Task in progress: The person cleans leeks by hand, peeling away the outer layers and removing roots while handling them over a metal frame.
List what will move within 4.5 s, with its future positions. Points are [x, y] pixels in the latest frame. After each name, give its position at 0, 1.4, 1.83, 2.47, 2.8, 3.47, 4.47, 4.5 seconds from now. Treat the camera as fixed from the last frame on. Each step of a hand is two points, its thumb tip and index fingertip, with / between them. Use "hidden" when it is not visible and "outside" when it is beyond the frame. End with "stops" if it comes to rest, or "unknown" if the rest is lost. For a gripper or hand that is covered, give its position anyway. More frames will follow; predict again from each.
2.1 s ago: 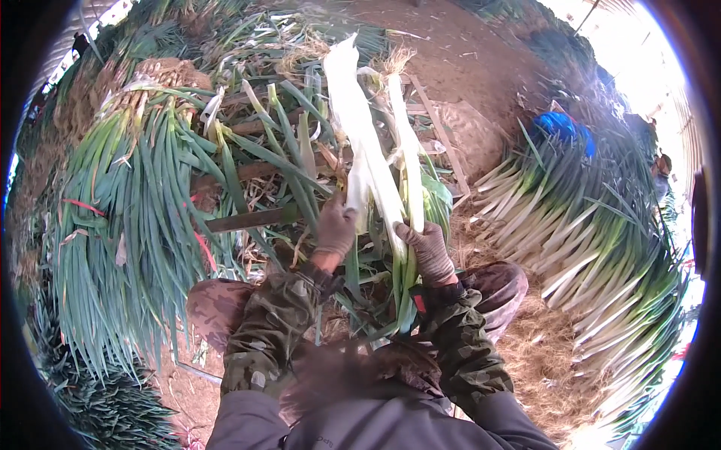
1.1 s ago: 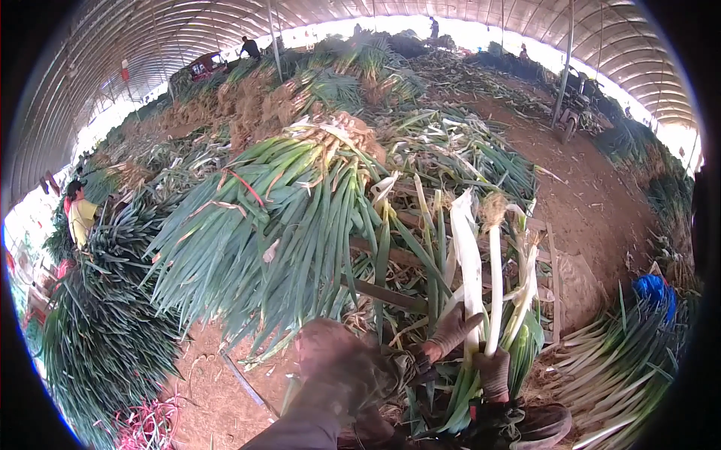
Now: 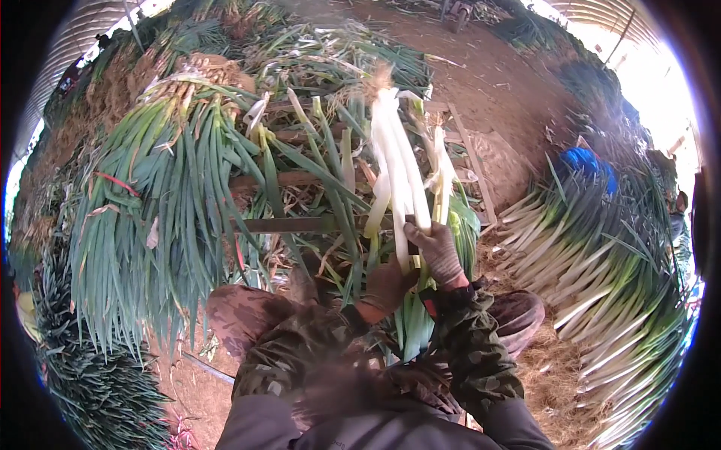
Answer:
pair of leeks with roots: [408, 202] [509, 210] [506, 214] [504, 206] [499, 199] [480, 209] [385, 215] [372, 215]
peeled leek sheath with green leaves: [380, 202] [265, 107] [346, 305] hidden hidden hidden hidden hidden
handful of loose leek leaves: [310, 169] [310, 169] [310, 169] [294, 172] [357, 136] [349, 14] outside outside
left hand: [421, 270]/[397, 259] [230, 53]/[227, 65] [344, 283]/[349, 268] [298, 142]/[276, 156] [384, 141]/[351, 137] [391, 53]/[372, 27] [312, 69]/[315, 61] [295, 75]/[289, 61]
right hand: [407, 224]/[405, 225] [499, 226]/[489, 228] [496, 228]/[488, 232] [496, 228]/[485, 234] [490, 234]/[479, 241] [472, 235]/[466, 237] [403, 271]/[397, 270] [392, 276]/[387, 274]

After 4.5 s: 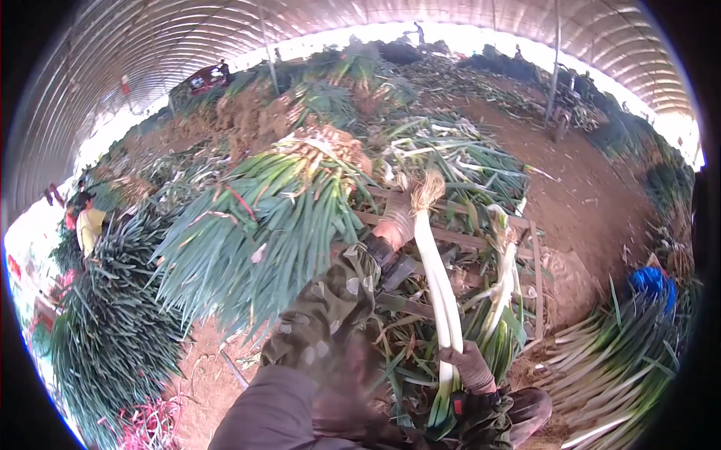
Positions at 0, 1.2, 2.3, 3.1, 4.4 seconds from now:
pair of leeks with roots: [445, 304] [383, 174] [450, 327] [446, 351] hidden
left hand: [422, 187]/[420, 175] [344, 151]/[354, 144] [432, 314]/[422, 310] [458, 305]/[459, 302] unknown
right hand: [441, 352]/[438, 351] [438, 220]/[451, 190] [449, 389]/[442, 380] [441, 407]/[439, 394] unknown

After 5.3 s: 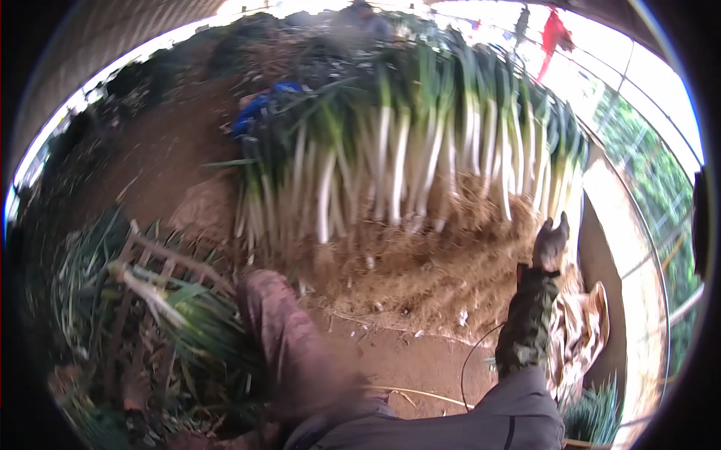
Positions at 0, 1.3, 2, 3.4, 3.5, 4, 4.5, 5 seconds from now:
slender leek: hidden [147, 335] [118, 387] [145, 306] [148, 306] [127, 342] [128, 361] [132, 368]
thick leek: [169, 309] [169, 309] [169, 309] [158, 306] [164, 309] [145, 342] [143, 364] [142, 371]
peeled leek sheath with green leaves: hidden hidden [144, 387] [117, 386] stops
left hand: [145, 360]/[145, 357] [213, 382]/[213, 383] [115, 375]/[114, 373] [161, 342]/[161, 345] [168, 329]/[168, 332] [146, 340]/[154, 345] [129, 363]/[118, 347] [144, 379]/[130, 361]
right hand: [553, 219]/[565, 213] [169, 331]/[165, 314] [160, 373]/[177, 381] [174, 315]/[175, 301] [175, 321]/[177, 307] [164, 353]/[157, 341] [161, 361]/[165, 361] [163, 366]/[166, 366]

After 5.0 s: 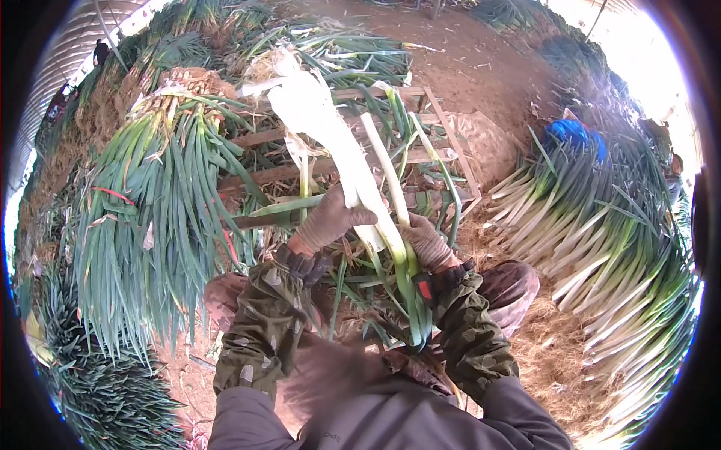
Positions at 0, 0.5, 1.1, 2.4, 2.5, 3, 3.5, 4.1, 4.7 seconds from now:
slender leek: [400, 208] [405, 195] [434, 174] [399, 208] [402, 208] [456, 204] [408, 197] [431, 162] [498, 241]
thick leek: [372, 202] [376, 188] [410, 179] [381, 219] [379, 219] [433, 204] [387, 197] [414, 159] [485, 248]
peeled leek skin and leaves: hidden [370, 240] [330, 217] [359, 189] [358, 183] [300, 190] [285, 207] [285, 207] hidden
left hand: [379, 219]/[378, 185] [384, 208]/[383, 192] [319, 186]/[319, 184] [380, 194]/[371, 178] [372, 177]/[373, 170] [272, 120]/[262, 123] [391, 168]/[396, 167] [449, 167]/[437, 143] [477, 262]/[491, 246]
right hand: [392, 224]/[387, 222] [384, 217]/[384, 210] [399, 196]/[404, 194] [382, 238]/[386, 231] [382, 239]/[387, 231] [426, 227]/[431, 225] [382, 220]/[397, 198] [398, 203]/[402, 173] [536, 229]/[530, 220]

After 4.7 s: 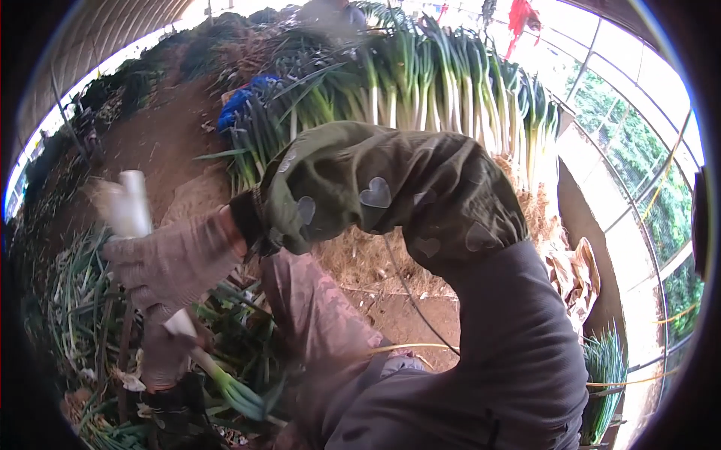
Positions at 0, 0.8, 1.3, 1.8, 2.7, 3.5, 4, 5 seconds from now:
slender leek: [175, 318] [523, 130] hidden hidden hidden hidden hidden hidden
thick leek: [180, 328] [514, 128] hidden hidden hidden hidden hidden hidden
heap of leek scraps: hidden hidden hidden [248, 360] [248, 360] [265, 392] [228, 381] [195, 346]
left hand: [196, 333]/[192, 313] [178, 313]/[157, 298] [153, 392]/[149, 406] [183, 390]/[191, 413] [95, 392]/[88, 390] outside [244, 391]/[226, 394] [231, 373]/[228, 377]
right hand: [166, 288]/[155, 294] [507, 147]/[527, 141] [502, 126]/[512, 114] [190, 267]/[198, 240] [107, 346]/[114, 346] [236, 307]/[235, 291] [231, 395]/[216, 394] [204, 336]/[200, 339]

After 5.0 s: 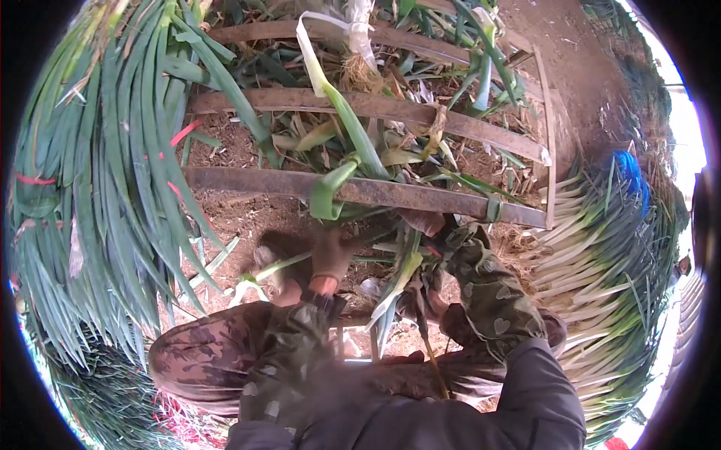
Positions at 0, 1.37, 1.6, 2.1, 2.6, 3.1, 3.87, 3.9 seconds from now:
heap of leek scraps: [377, 169] [336, 260] [336, 260] [335, 170] [335, 162] [335, 162] hidden hidden
left hand: [359, 240]/[347, 230] [281, 301]/[269, 277] [298, 297]/[274, 278] [326, 206]/[312, 201] [308, 227]/[301, 225] [308, 257]/[309, 256] [217, 322]/[235, 309] [211, 354]/[221, 332]
right hand: [406, 195]/[395, 182] [426, 143]/[424, 123] [382, 282]/[397, 267] [359, 185]/[354, 191] [391, 213]/[386, 210] [346, 252]/[343, 243] [345, 286]/[341, 274] [342, 292]/[340, 279]

